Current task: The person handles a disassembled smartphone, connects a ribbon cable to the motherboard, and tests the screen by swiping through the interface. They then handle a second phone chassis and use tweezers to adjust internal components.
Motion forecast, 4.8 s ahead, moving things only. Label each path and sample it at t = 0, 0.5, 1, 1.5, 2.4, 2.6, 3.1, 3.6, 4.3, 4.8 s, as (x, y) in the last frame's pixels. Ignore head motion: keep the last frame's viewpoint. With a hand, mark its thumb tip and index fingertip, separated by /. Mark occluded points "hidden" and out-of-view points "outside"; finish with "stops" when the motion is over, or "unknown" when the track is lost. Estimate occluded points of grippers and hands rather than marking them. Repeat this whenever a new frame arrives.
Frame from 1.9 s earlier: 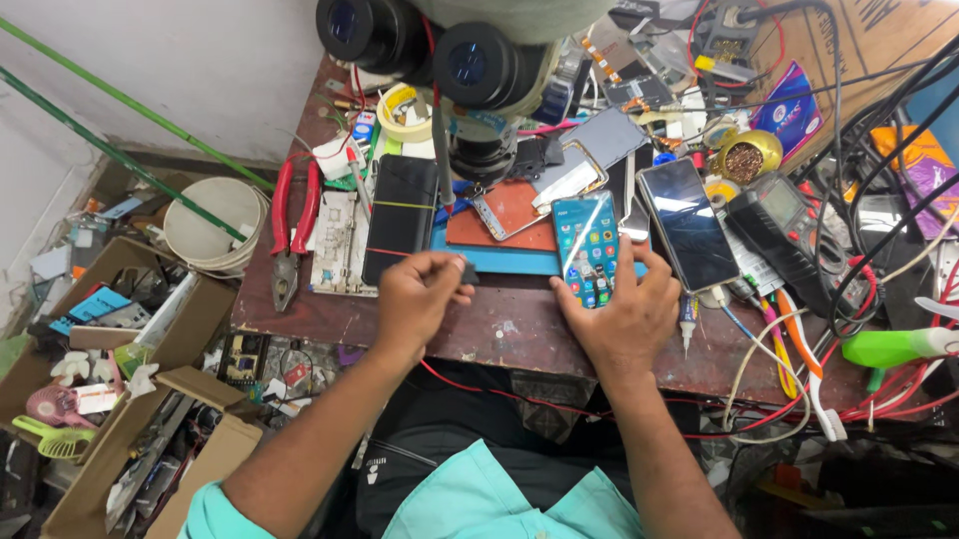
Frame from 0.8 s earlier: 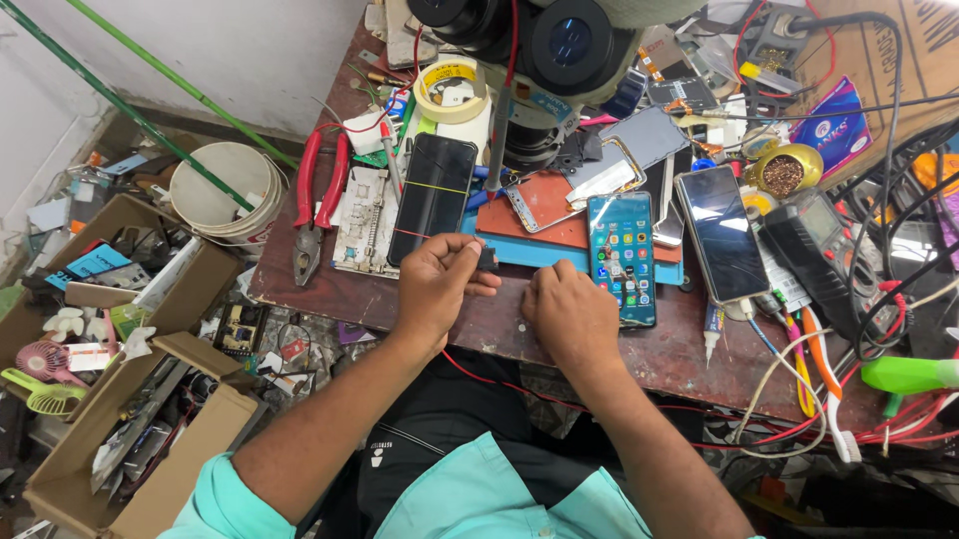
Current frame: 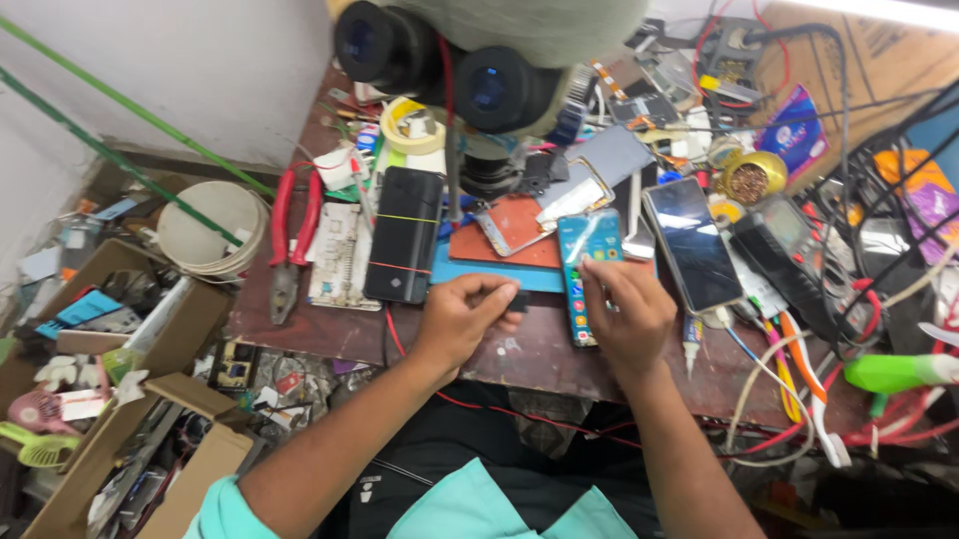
small dark square shield plate: (518, 301) (618, 308) (619, 323) (635, 342) (638, 357) (635, 358) (622, 337) (615, 334) (615, 344) (619, 331)
left hand: (509, 291)/(515, 288) (605, 294)/(611, 292) (602, 304)/(607, 310) (616, 341)/(625, 331) (612, 355)/(635, 343) (610, 359)/(639, 339) (614, 360)/(623, 319) (604, 339)/(627, 324) (605, 341)/(613, 327) (605, 339)/(608, 324)
right hand: (581, 267)/(589, 260) (604, 318)/(634, 292) (606, 341)/(631, 319) (608, 330)/(638, 324) (617, 346)/(656, 342) (619, 338)/(655, 343) (618, 326)/(642, 335) (620, 321)/(643, 340) (613, 331)/(646, 345) (606, 349)/(639, 331)

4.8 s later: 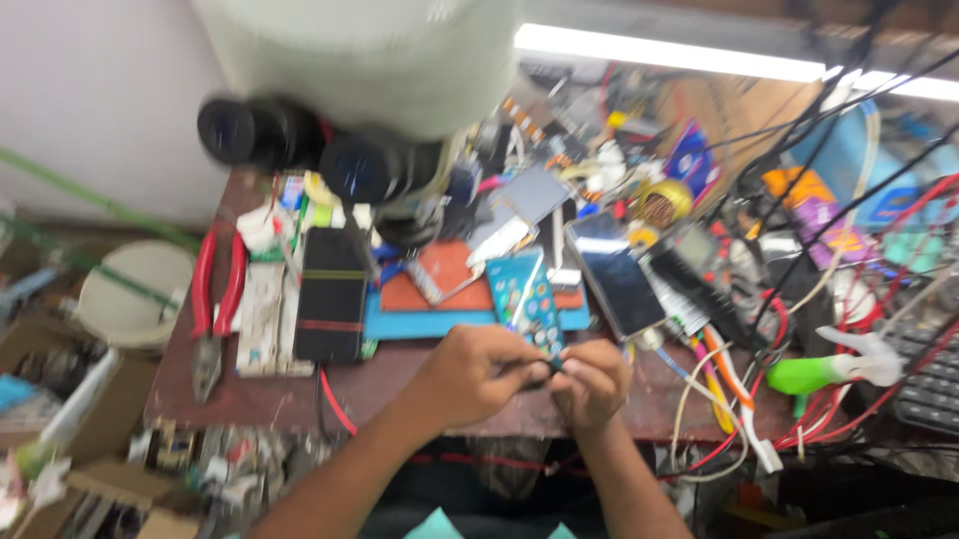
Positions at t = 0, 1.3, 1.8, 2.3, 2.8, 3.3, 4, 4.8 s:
small dark square shield plate: (553, 365) (557, 363) (537, 363) (547, 360) (552, 356) (529, 329) (509, 335) hidden
left hand: (540, 376)/(542, 361) outside outside/(721, 515) outside outside/(674, 521) (521, 371)/(510, 340) (478, 338)/(482, 312) (506, 347)/(517, 321)
right hand: (544, 384)/(572, 363) (544, 379)/(567, 339) (527, 384)/(551, 344) (539, 381)/(559, 344) (537, 372)/(558, 334) (524, 343)/(547, 315) (503, 351)/(523, 319) (511, 350)/(533, 319)

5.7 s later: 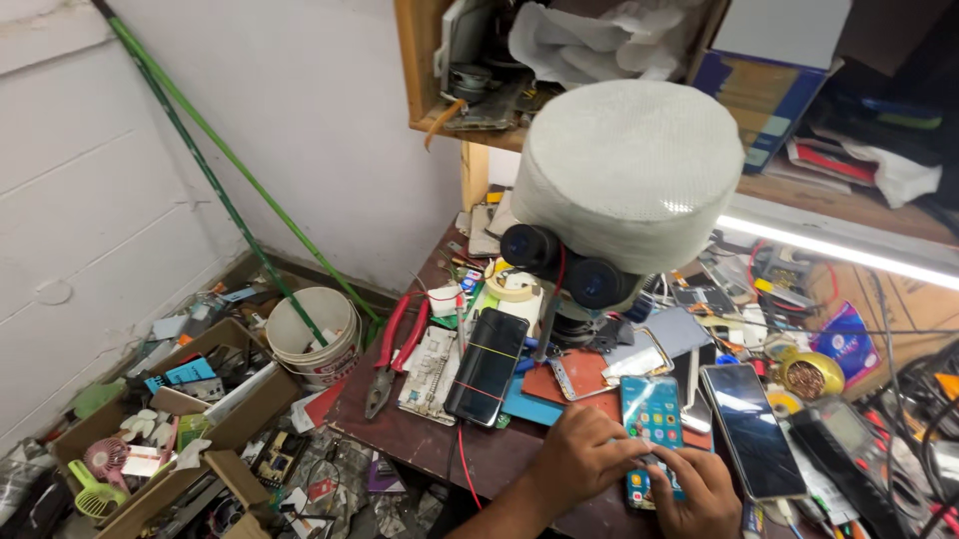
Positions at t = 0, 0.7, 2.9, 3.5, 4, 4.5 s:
round metal speaker: (470, 81) (470, 81) (337, 111) (615, 465) (634, 491) (658, 491)
left hand: (643, 463)/(645, 444) (610, 434)/(619, 414) (305, 134)/(314, 110) (615, 426)/(618, 444) (626, 449)/(632, 433) (654, 499)/(648, 445)
right hand: (649, 466)/(658, 445) (660, 470)/(672, 435) (666, 469)/(671, 449) (620, 504)/(654, 457) (617, 513)/(642, 454) (648, 519)/(680, 473)

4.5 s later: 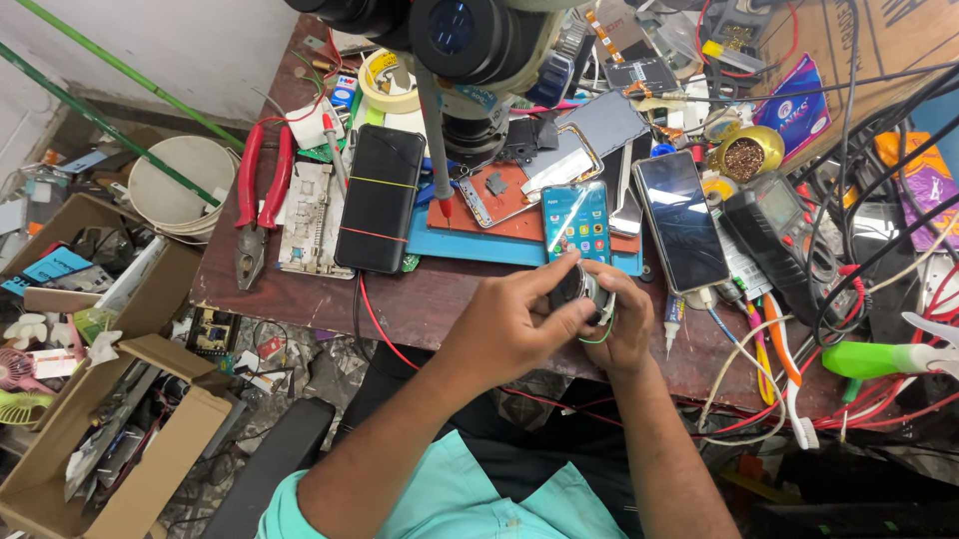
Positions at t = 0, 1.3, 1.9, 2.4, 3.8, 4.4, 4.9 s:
round metal speaker: (583, 296) (349, 247) outside outside stops
left hand: (577, 307)/(571, 253) (291, 242)/(324, 227) unknown
right hand: (573, 324)/(606, 274) (593, 288)/(599, 264) (573, 286)/(578, 271) (578, 296)/(586, 282) unknown

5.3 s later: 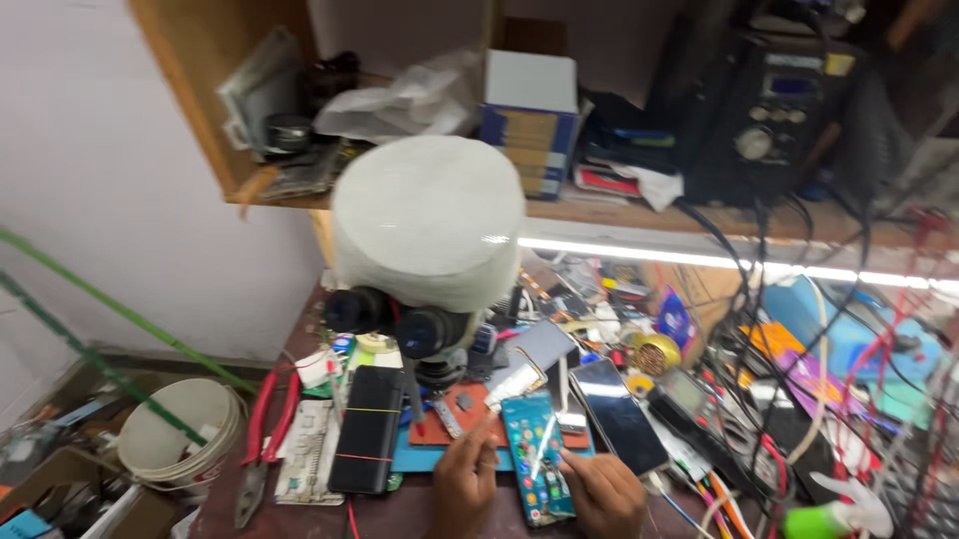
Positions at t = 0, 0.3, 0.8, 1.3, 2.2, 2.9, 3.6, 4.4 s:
left hand: (491, 441)/(492, 416) (495, 442)/(494, 429) (488, 435)/(490, 418) (493, 444)/(455, 395) (502, 430)/(466, 372) (508, 428)/(487, 370) (488, 422)/(477, 387) (511, 431)/(510, 395)
right hand: (561, 461)/(566, 451) (565, 462)/(577, 448) (566, 456)/(574, 441) (566, 466)/(574, 451) (570, 453)/(577, 442) (569, 451)/(579, 423) (567, 461)/(567, 448) (565, 472)/(562, 465)

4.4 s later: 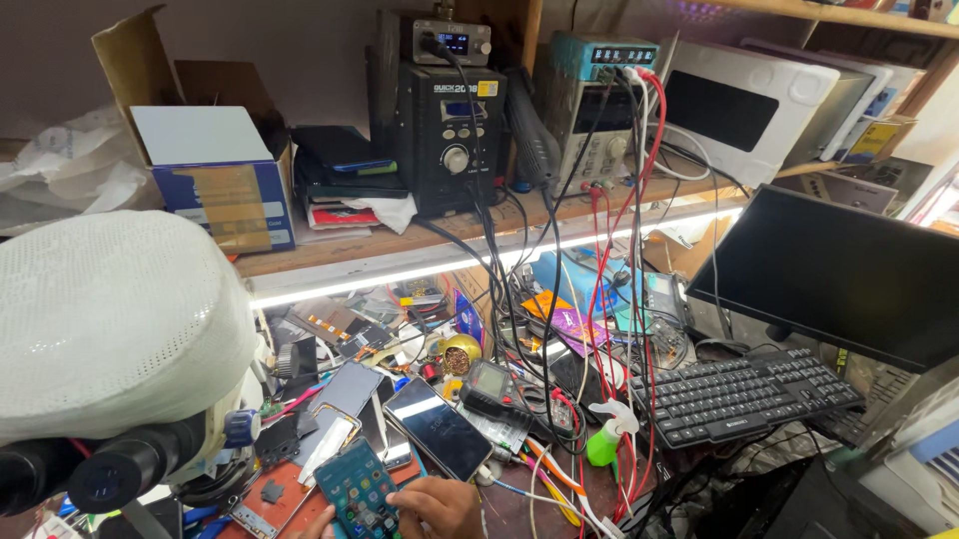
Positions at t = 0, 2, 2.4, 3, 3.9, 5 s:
silver phone chassis: hidden outside (531, 167) (371, 486) (380, 492) (381, 493)
left hand: (340, 488)/(326, 452) (361, 466)/(355, 432) (340, 511)/(337, 481) (306, 515)/(307, 471) (312, 533)/(311, 480) (310, 533)/(310, 482)
right hand: (403, 501)/(396, 496) outside unknown

